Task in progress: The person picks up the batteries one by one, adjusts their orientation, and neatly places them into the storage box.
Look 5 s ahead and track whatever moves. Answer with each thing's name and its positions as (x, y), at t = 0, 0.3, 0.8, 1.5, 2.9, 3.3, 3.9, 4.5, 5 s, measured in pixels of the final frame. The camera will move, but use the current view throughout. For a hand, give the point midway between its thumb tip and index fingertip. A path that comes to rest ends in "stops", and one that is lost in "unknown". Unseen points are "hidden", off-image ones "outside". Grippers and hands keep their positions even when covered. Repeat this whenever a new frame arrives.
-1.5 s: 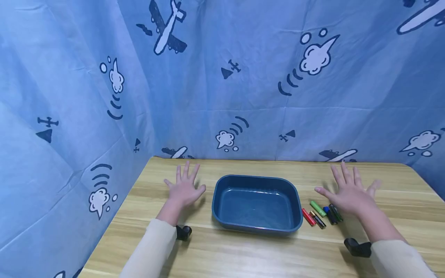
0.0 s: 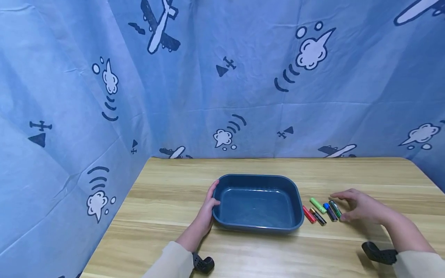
green and black battery: (335, 208) (335, 208) (335, 208) (336, 208) (337, 198) (334, 193) (336, 193) (330, 193) (317, 190)
right hand: (342, 208) (341, 208) (341, 209) (341, 210) (343, 199) (340, 196) (340, 195) (331, 196) (321, 190)

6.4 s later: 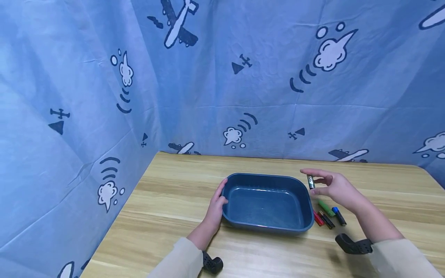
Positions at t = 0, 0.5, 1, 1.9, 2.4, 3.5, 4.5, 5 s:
green and black battery: (311, 181) (300, 176) (290, 173) (274, 170) (265, 166) (250, 171) (238, 180) (234, 180)
right hand: (312, 180) (302, 174) (292, 171) (278, 170) (271, 165) (256, 172) (243, 180) (240, 180)

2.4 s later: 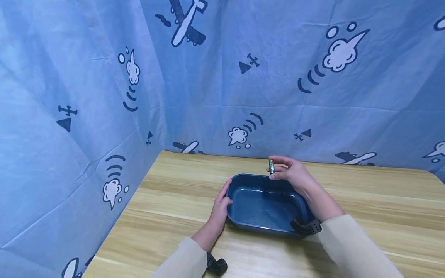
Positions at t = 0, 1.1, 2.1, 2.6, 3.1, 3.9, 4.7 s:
green and black battery: (271, 167) (255, 172) (243, 181) (239, 181) (239, 186) (238, 195) (238, 196)
right hand: (277, 166) (261, 173) (248, 181) (245, 181) (245, 188) (244, 196) (246, 198)

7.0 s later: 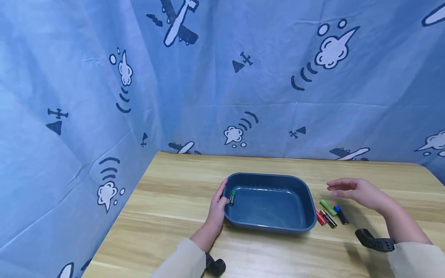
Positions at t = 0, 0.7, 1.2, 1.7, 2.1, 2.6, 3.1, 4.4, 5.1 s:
blue and black battery: (341, 215) (341, 215) (341, 214) (341, 203) (337, 186) (326, 179) (306, 173) (292, 169) (281, 166)
right hand: (336, 188) (344, 214) (344, 215) (345, 205) (341, 186) (329, 180) (312, 173) (298, 169) (286, 167)

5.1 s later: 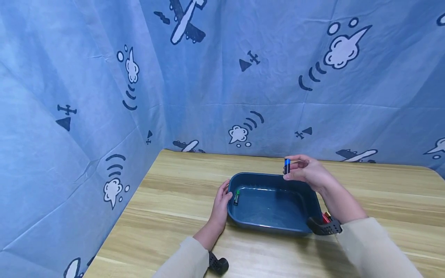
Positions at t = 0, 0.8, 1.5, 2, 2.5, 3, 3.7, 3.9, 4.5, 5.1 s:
blue and black battery: (287, 167) (268, 173) (256, 174) (252, 177) (245, 189) (241, 197) stops
left hand: (237, 186) (239, 187) (240, 189) (240, 189) (240, 188) (247, 191) stops
right hand: (292, 167) (274, 174) (262, 175) (258, 177) (251, 190) (249, 198) (249, 198) (248, 197) (248, 197) (264, 181)

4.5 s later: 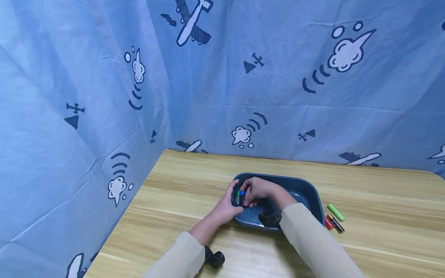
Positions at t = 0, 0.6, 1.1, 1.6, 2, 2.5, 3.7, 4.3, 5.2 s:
light green battery: (336, 212) (336, 212) (336, 212) (336, 212) (337, 210) (340, 205) (336, 187) (326, 185) (299, 174)
right hand: (250, 198) (266, 182) (341, 192) (342, 212) (342, 214) (344, 208) (339, 190) (330, 187) (303, 174)

